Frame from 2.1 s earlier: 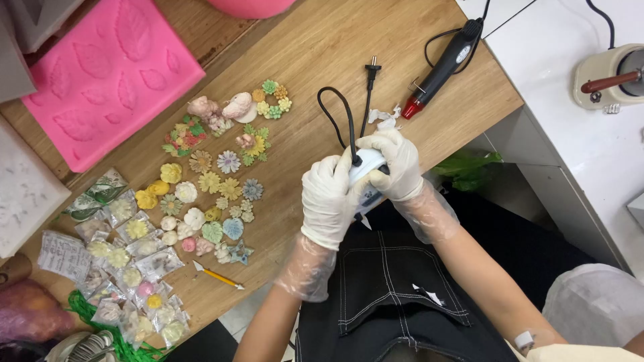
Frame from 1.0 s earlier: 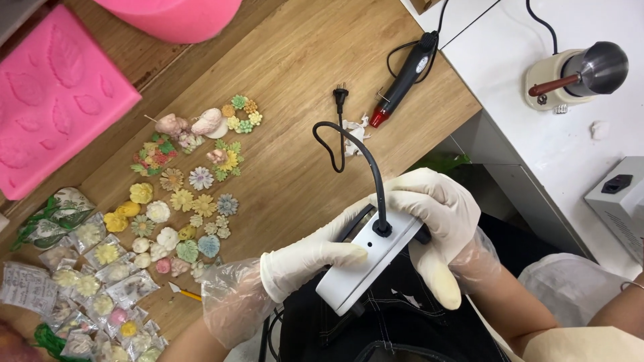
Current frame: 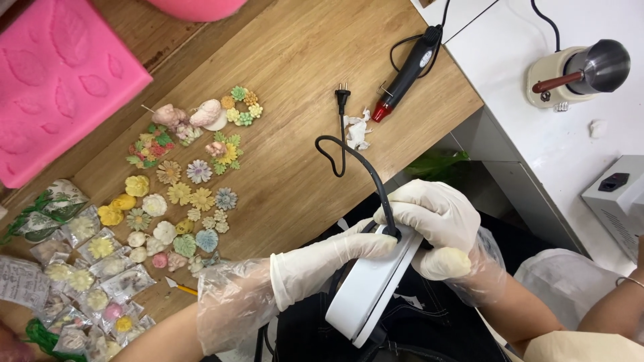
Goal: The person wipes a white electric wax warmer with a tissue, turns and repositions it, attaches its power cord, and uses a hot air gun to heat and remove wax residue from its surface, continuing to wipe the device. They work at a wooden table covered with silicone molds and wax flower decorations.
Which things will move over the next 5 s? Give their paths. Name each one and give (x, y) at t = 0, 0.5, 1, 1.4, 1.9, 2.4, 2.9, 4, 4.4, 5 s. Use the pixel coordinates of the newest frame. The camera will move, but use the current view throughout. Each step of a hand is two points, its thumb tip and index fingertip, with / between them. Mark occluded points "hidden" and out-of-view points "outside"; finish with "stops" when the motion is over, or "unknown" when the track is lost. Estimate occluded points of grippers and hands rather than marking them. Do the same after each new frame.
white electric hot plate with black cord: (374, 280) (379, 260) (383, 237) (380, 233) (363, 204) (353, 224) (348, 200) (362, 230) (367, 229) (375, 213)
left hand: (390, 244)/(400, 229) (389, 220)/(393, 200) (395, 258)/(337, 213) (389, 251)/(338, 216) (371, 221)/(343, 186) (350, 243)/(320, 209) (296, 174)/(306, 169) (344, 174)/(375, 181) (351, 182)/(370, 196) (333, 176)/(358, 178)
right hand: (387, 240)/(388, 214) (399, 200)/(397, 195) (462, 177)/(422, 187) (409, 182)/(411, 178) (384, 162)/(386, 163) (476, 236)/(377, 183) (384, 101)/(345, 136) (423, 259)/(369, 216) (427, 237)/(371, 200) (390, 193)/(391, 196)

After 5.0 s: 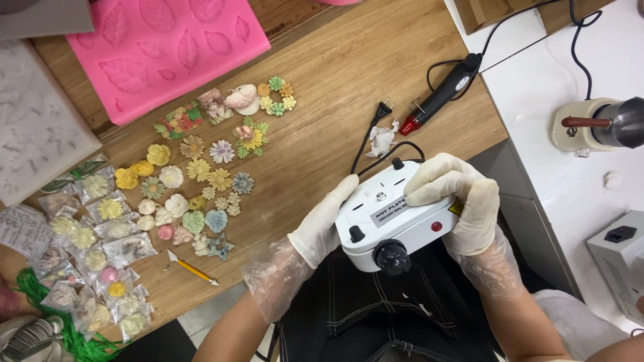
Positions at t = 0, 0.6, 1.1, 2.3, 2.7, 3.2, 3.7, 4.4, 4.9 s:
white electric hot plate with black cord: (394, 216) (420, 210) (414, 226) (418, 231) (417, 234) (417, 224) (380, 215) (347, 205) (351, 206)
left hand: (353, 178)/(376, 185) (362, 174)/(370, 195) (411, 284)/(358, 184) (436, 266)/(400, 225) (422, 267)/(393, 237) (427, 279)/(383, 209) (301, 215)/(382, 189) (325, 196)/(360, 181) (334, 191)/(357, 170)
right hand: (426, 192)/(419, 198) (558, 171)/(460, 204) (526, 158)/(462, 205) (520, 165)/(455, 210) (509, 169)/(452, 209) (475, 153)/(455, 191) (471, 194)/(436, 208) (348, 244)/(363, 237) (369, 224)/(370, 232)

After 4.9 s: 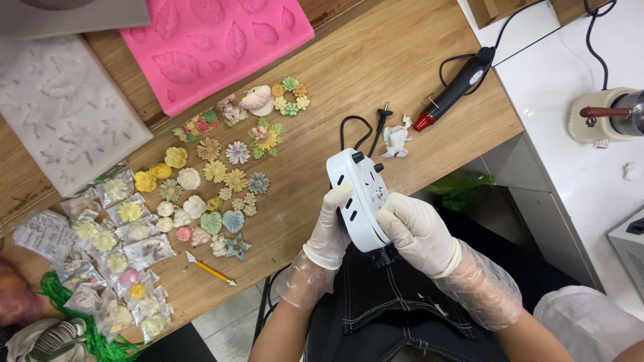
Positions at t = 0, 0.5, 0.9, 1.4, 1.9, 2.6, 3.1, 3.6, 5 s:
white electric hot plate with black cord: (359, 201) (355, 216) (355, 218) (352, 219) (355, 227) (333, 209) (330, 203) (332, 193) (340, 186)
black heat gun with red nozzle: (456, 88) (456, 88) (456, 88) (456, 88) (456, 88) (456, 88) (456, 88) (456, 88) (522, 77)
left hand: (342, 186)/(364, 167) (361, 239)/(338, 152) (361, 239)/(334, 158) (374, 257)/(331, 162) (361, 264)/(344, 168) (291, 209)/(315, 193) (293, 189)/(320, 173) (302, 182)/(324, 167) (313, 168)/(336, 169)
right hand: (377, 217)/(379, 226) (380, 209)/(396, 196) (366, 190)/(361, 204) (357, 264)/(391, 156) (357, 270)/(367, 160) (371, 255)/(383, 219) (390, 155)/(404, 132) (395, 146)/(389, 145) (515, 44)/(571, 13)

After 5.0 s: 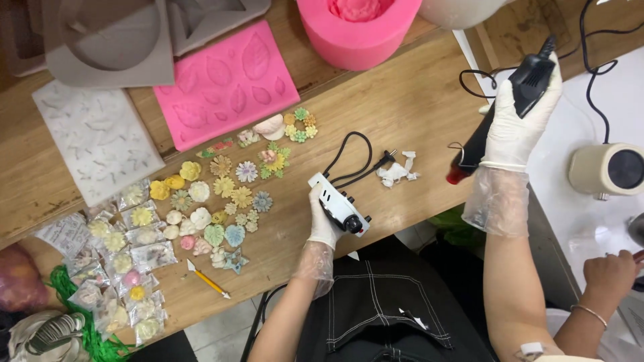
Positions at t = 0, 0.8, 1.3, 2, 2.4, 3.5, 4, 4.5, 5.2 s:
white electric hot plate with black cord: (339, 204) (362, 200) (427, 147) (355, 209) (362, 213) (367, 215) (372, 216) stops
black heat gun with red nozzle: (500, 116) (418, 190) (417, 193) (416, 198) (416, 200) (421, 193) (428, 187) (436, 189) (437, 179)
left hand: (315, 185)/(337, 188) (335, 177)/(348, 184) (314, 184)/(341, 195) (333, 173)/(356, 189) (337, 178)/(367, 193) (344, 181)/(373, 201) (359, 187)/(374, 199) (363, 190)/(365, 195) (355, 191)/(377, 203)
right hand: (501, 86)/(550, 63) (462, 148)/(484, 135) unknown

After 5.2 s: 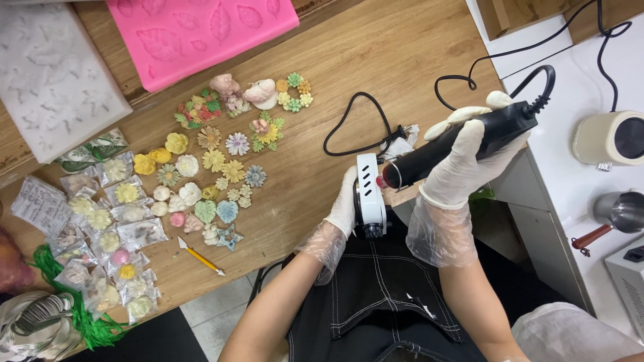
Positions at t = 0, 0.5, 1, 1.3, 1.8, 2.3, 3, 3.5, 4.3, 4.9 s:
white electric hot plate with black cord: (370, 194) (375, 196) (373, 194) (361, 193) (350, 192) (347, 190) (352, 192) (352, 188) (349, 182) (343, 181)
black heat gun with red nozzle: (455, 145) (452, 138) (459, 119) (467, 104) (439, 123) (450, 133) stops
crumpled white tissue: (401, 144) (401, 144) (401, 144) (401, 144) (401, 144) (400, 146) (348, 174) (377, 200) (369, 186) (372, 186)
left hand: (352, 164)/(375, 177) (358, 167)/(369, 172) (357, 165)/(378, 180) (339, 165)/(365, 174) (321, 165)/(354, 170) (322, 167)/(353, 178) (328, 169)/(353, 174) (332, 171)/(356, 178) (327, 166)/(359, 171) (321, 165)/(350, 169)
right hand: (472, 118)/(500, 103) (468, 109)/(494, 97) (477, 88)/(500, 76) (455, 72)/(495, 47) (417, 117)/(439, 91) (390, 156)/(407, 144) (359, 182)/(345, 173) (390, 203)/(377, 195) (361, 197)/(365, 189) (357, 186)/(362, 185)

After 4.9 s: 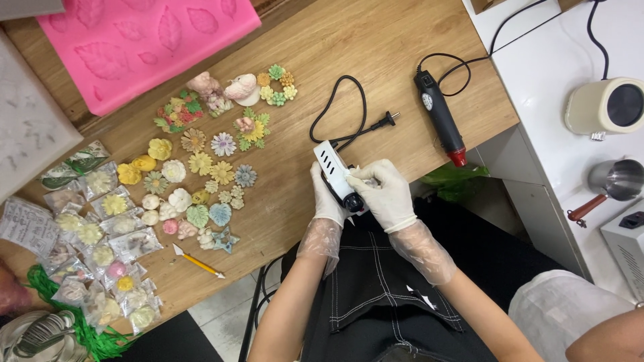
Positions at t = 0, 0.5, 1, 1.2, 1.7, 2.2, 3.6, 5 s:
white electric hot plate with black cord: (337, 176) (342, 179) (341, 175) (343, 176) (344, 180) (340, 180) (337, 178) (327, 187)
crumpled white tissue: (364, 181) (361, 143) (345, 189) (348, 191) (351, 162) (364, 188) (365, 186) (364, 191)
left hand: (314, 161)/(343, 163) (316, 161)/(344, 164) (319, 163)/(345, 166) (321, 164)/(349, 166) (318, 162)/(345, 164) (312, 164)/(346, 162) (313, 161)/(353, 162) (296, 180)/(332, 174)
right hand: (349, 182)/(355, 180) (360, 137)/(362, 132) (344, 190)/(337, 178) (350, 196)/(342, 184) (351, 159)/(345, 150) (358, 199)/(354, 189) (356, 197)/(356, 186) (349, 196)/(360, 194)

